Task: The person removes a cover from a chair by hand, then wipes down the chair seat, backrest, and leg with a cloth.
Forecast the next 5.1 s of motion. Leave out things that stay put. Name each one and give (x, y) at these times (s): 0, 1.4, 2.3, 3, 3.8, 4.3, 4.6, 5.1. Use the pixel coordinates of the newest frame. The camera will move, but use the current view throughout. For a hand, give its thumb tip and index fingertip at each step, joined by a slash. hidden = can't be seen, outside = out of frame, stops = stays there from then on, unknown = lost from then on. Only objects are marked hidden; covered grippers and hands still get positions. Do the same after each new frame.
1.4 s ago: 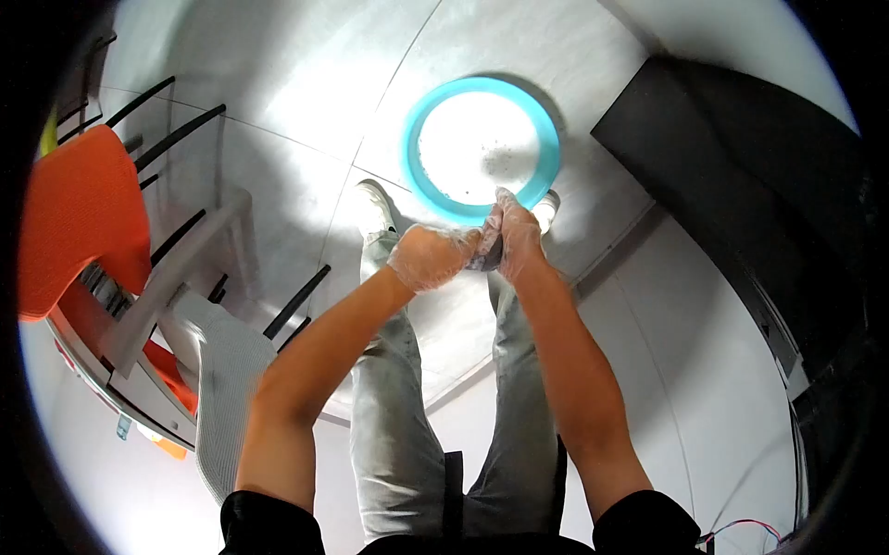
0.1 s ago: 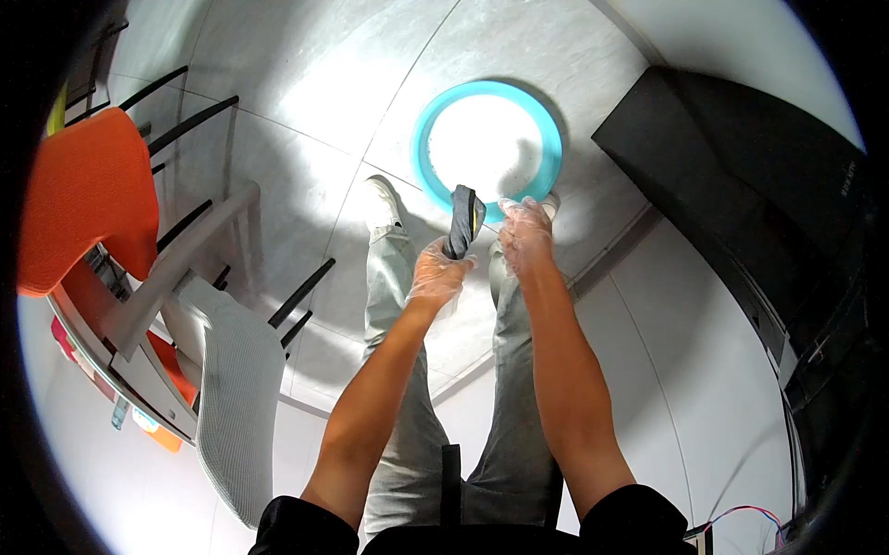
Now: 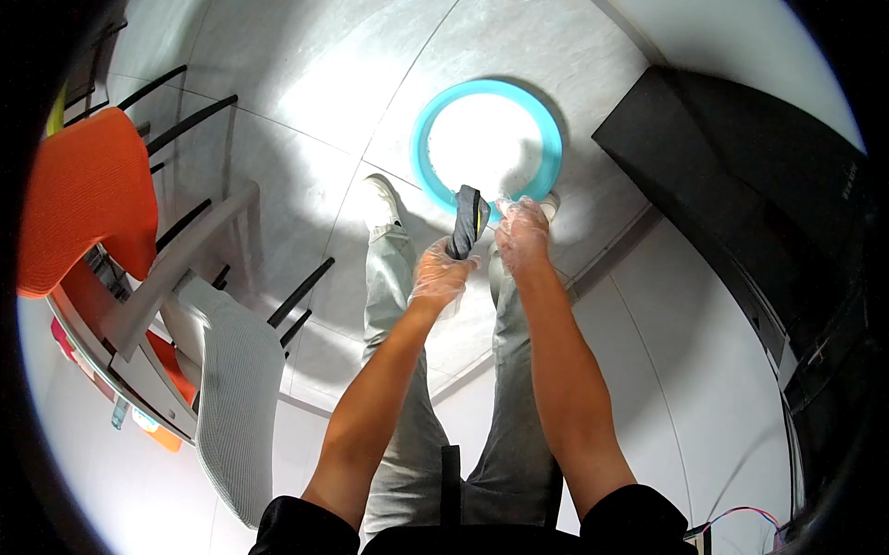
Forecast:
yellow and grey cleaning cloth: (468, 222) (443, 377) hidden hidden hidden hidden hidden hidden
left hand: (476, 260)/(466, 248) (470, 439)/(430, 410) unknown
right hand: (501, 200)/(510, 200) (577, 385)/(553, 349) unknown

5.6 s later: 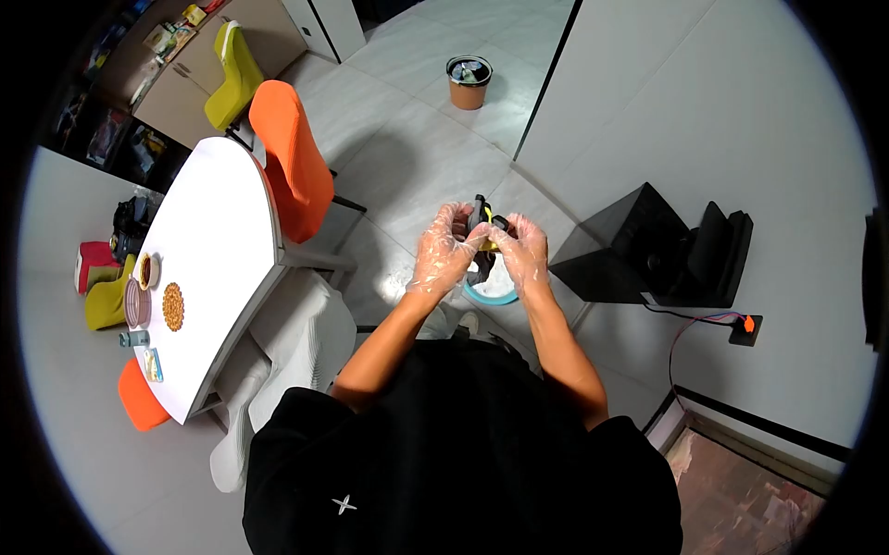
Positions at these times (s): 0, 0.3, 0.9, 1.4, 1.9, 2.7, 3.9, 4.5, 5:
yellow and grey cleaning cloth: (483, 229) (460, 215) (416, 204) (417, 168) (398, 175) (425, 153) (434, 151) (358, 135) (321, 170)
left hand: (486, 226)/(469, 214) (461, 222)/(459, 202) (376, 176)/(382, 168) (402, 187)/(402, 168) (341, 156)/(347, 136) (350, 135)/(352, 132) (430, 104)/(434, 112) (255, 79)/(267, 78) (343, 133)/(341, 135)
right hand: (485, 227)/(494, 233) (468, 229)/(475, 228) (457, 181)/(473, 185) (440, 157)/(444, 158) (453, 146)/(457, 147) (503, 118)/(507, 130) (436, 157)/(449, 133) (498, 178)/(498, 176) (443, 182)/(438, 157)

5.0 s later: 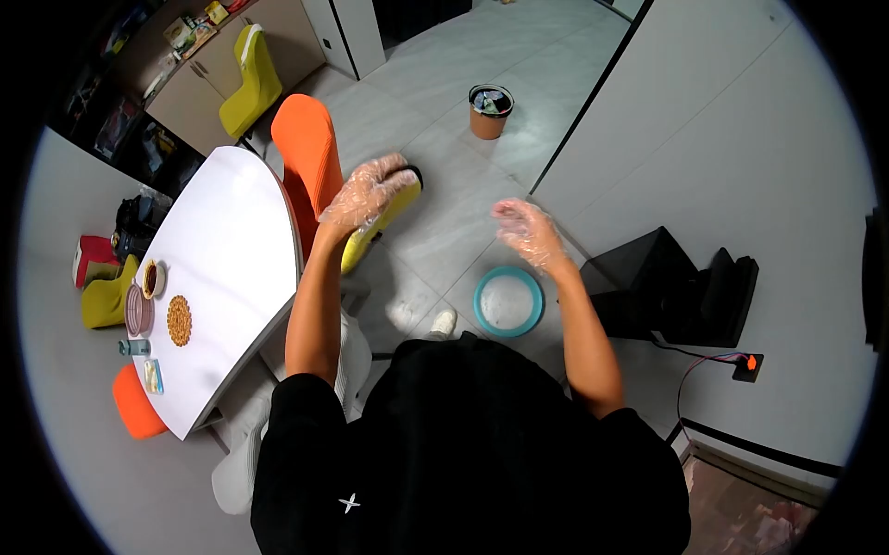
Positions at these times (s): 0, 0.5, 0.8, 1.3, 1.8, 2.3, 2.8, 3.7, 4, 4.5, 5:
yellow and grey cleaning cloth: (385, 212) (431, 225) (425, 214) (450, 204) (448, 226) (453, 200) (451, 203) (456, 267) (455, 222) (472, 260) (466, 243)
left hand: (414, 177)/(406, 176) (404, 172)/(403, 174) (366, 165)/(364, 172) (354, 167)/(351, 163) (360, 185)/(353, 185) (373, 186)/(377, 187) (350, 173)/(352, 168) (419, 171)/(425, 171) (361, 165)/(367, 165) (454, 198)/(456, 186) (467, 211)/(458, 189)
right hand: (504, 235)/(500, 210) (473, 235)/(474, 222) (509, 234)/(518, 226) (561, 187)/(567, 186) (551, 200)/(558, 197) (546, 197)/(543, 194) (569, 196)/(563, 201) (560, 182)/(541, 210) (626, 188)/(610, 202) (504, 207)/(499, 200) (478, 199)/(478, 186)

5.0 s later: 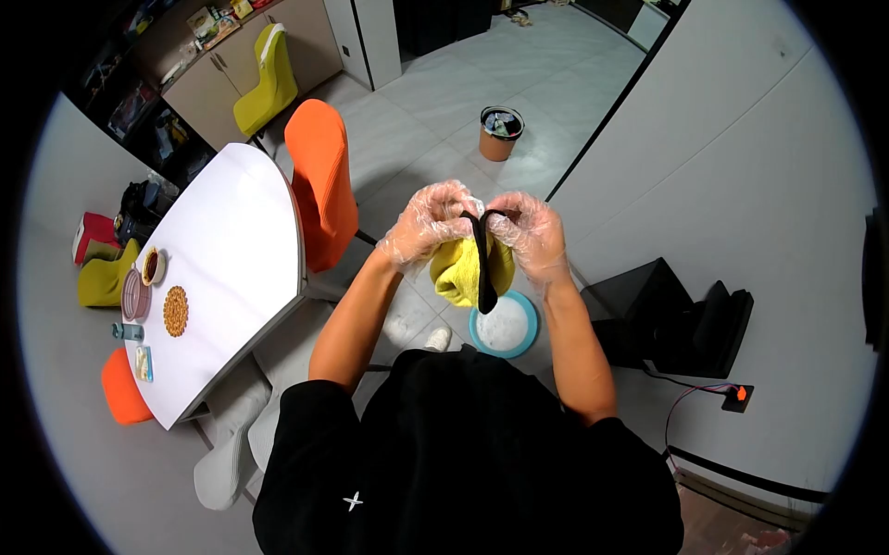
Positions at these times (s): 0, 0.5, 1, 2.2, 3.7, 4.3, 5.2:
yellow and grey cleaning cloth: (472, 264) (474, 251) (447, 242) (452, 229) (418, 178) (445, 46) outside
left hand: (475, 233)/(469, 211) (481, 240)/(465, 220) (460, 197)/(441, 189) (411, 199)/(409, 188) (387, 159)/(391, 148) (404, 44)/(414, 37) (317, 6)/(320, 4)
right hand: (487, 222)/(488, 210) (488, 223)/(499, 194) (473, 250)/(475, 233) (507, 232)/(519, 215) (444, 167)/(432, 166) (478, 43)/(473, 35) outside

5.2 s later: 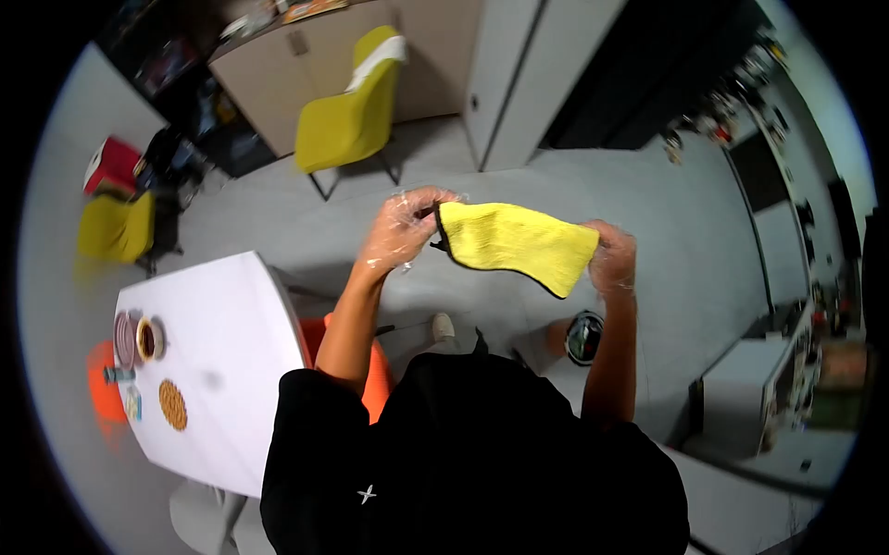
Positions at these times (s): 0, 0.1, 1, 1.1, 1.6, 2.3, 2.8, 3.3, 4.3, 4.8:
yellow and grey cleaning cloth: (514, 244) (474, 200) (247, 131) (237, 135) (176, 152) (125, 202) (120, 227) (148, 251) (186, 266) (171, 245)
left hand: (445, 217)/(454, 207) (399, 189)/(408, 174) (207, 161)/(227, 161) (197, 164)/(217, 162) (168, 166)/(172, 172) (119, 223)/(120, 221) (118, 234)/(120, 239) (149, 248)/(151, 251) (186, 272)/(185, 272) (146, 250)/(148, 255)
right hand: (576, 240)/(574, 233) (542, 198)/(537, 189) (248, 90)/(240, 116) (237, 102)/(232, 126) (173, 134)/(176, 146) (125, 191)/(127, 199) (119, 215)/(123, 220) (144, 233)/(143, 237) (185, 266)/(185, 268) (170, 244)/(170, 245)

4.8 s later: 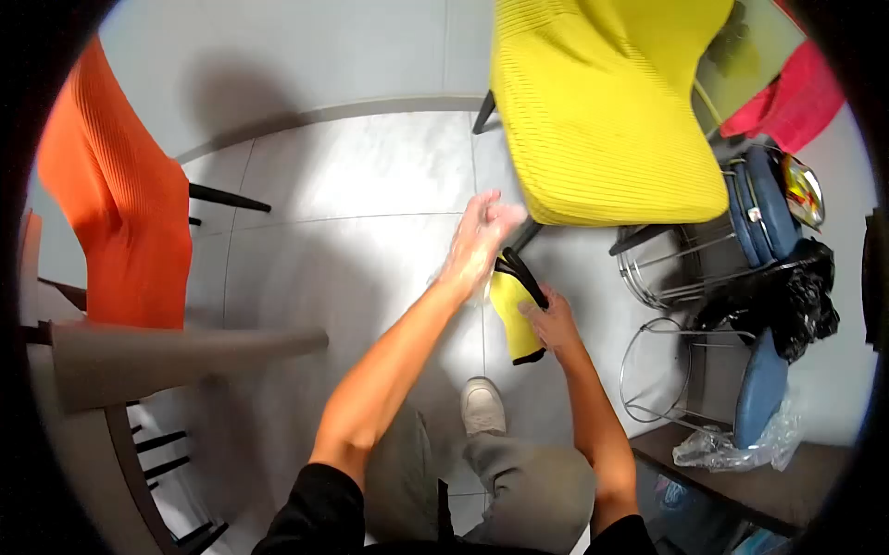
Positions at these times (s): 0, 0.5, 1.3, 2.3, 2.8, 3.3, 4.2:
yellow and grey cleaning cloth: (517, 305) (599, 352) (584, 417) (522, 413) (512, 355) (850, 348) hidden
yellow-green chair cover: (611, 111) (611, 83) (551, 100) (609, 55) outside outside outside
cream chair with black legs: (614, 160) (610, 147) (524, 180) (527, 189) stops
left hand: (517, 212)/(496, 194) (555, 157)/(551, 162) (341, 196)/(364, 204) (754, 204)/(716, 173) unknown
right hand: (521, 304)/(521, 293) (611, 362)/(614, 344) (604, 419)/(594, 389) (552, 409)/(534, 395) (538, 365)/(528, 359) unknown

